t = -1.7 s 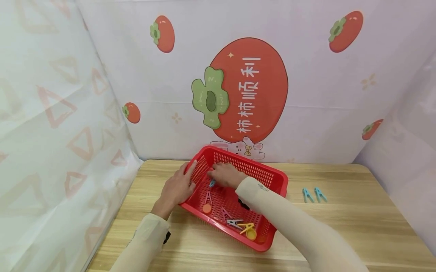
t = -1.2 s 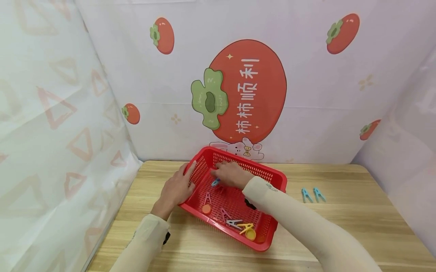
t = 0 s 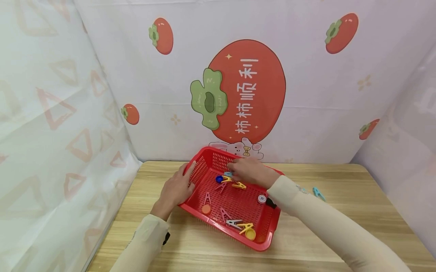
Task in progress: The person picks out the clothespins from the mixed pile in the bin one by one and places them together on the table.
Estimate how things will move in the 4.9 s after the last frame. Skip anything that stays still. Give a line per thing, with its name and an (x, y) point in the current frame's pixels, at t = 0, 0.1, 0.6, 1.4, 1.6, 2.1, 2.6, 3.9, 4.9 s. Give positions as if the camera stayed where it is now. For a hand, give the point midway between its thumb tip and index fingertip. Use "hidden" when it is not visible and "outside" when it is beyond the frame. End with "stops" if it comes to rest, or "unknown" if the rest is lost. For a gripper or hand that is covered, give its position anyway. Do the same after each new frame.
light blue clothespin: (228, 175) (231, 172) (245, 168) (269, 165) (277, 165) (295, 166) (310, 173) (330, 187) (330, 190)
right hand: (231, 177) (233, 176) (247, 172) (273, 171) (280, 172) (297, 173) (313, 180) (334, 193) (334, 195)

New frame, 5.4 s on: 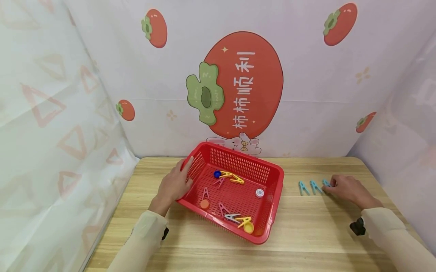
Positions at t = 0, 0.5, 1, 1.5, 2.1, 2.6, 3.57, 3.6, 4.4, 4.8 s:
right hand: (331, 190) (333, 187) (327, 180) (316, 174) (297, 166) (282, 163) (246, 169) (245, 170) (225, 201) (221, 206)

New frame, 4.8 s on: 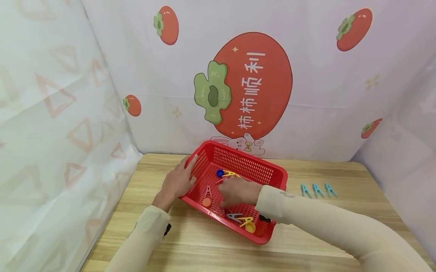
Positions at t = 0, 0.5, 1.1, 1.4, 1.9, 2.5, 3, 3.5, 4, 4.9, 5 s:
pink clothespin: (225, 211) (225, 212) (225, 208) (225, 206) (226, 203) (231, 191) (242, 181) (256, 174) (270, 172) (299, 177) (302, 180)
right hand: (223, 205) (222, 210) (225, 214) (226, 214) (227, 209) (232, 200) (243, 190) (256, 183) (272, 182) (304, 189) (307, 191)

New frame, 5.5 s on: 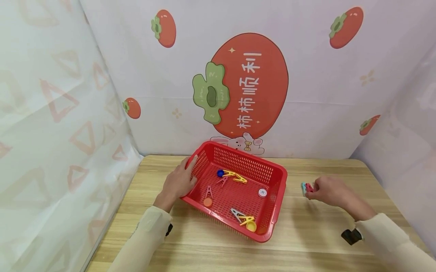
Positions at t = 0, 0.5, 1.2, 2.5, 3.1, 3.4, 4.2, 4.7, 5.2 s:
pink clothespin: (309, 188) (311, 197) (312, 205) (311, 206) stops
right hand: (313, 198) (314, 206) (316, 214) (315, 215) (317, 204) (316, 196) (296, 183) (279, 178) (258, 174)

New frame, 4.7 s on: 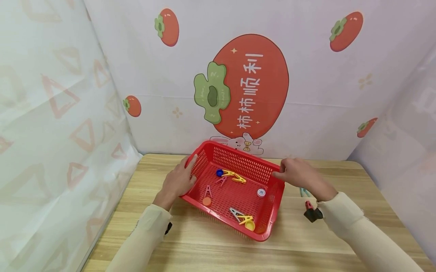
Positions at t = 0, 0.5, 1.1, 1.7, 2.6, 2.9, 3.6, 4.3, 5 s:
right hand: (278, 178) (257, 174) (237, 173) (220, 180) (206, 187) (205, 190) (205, 195) (207, 196) (213, 195)

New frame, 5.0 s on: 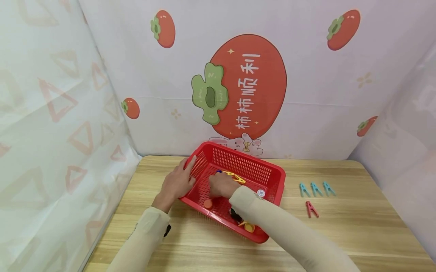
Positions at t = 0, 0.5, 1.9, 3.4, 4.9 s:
pink clothespin: (210, 188) (220, 183) (243, 178) (290, 177) (320, 197)
right hand: (213, 196) (222, 192) (245, 187) (294, 190) (326, 209)

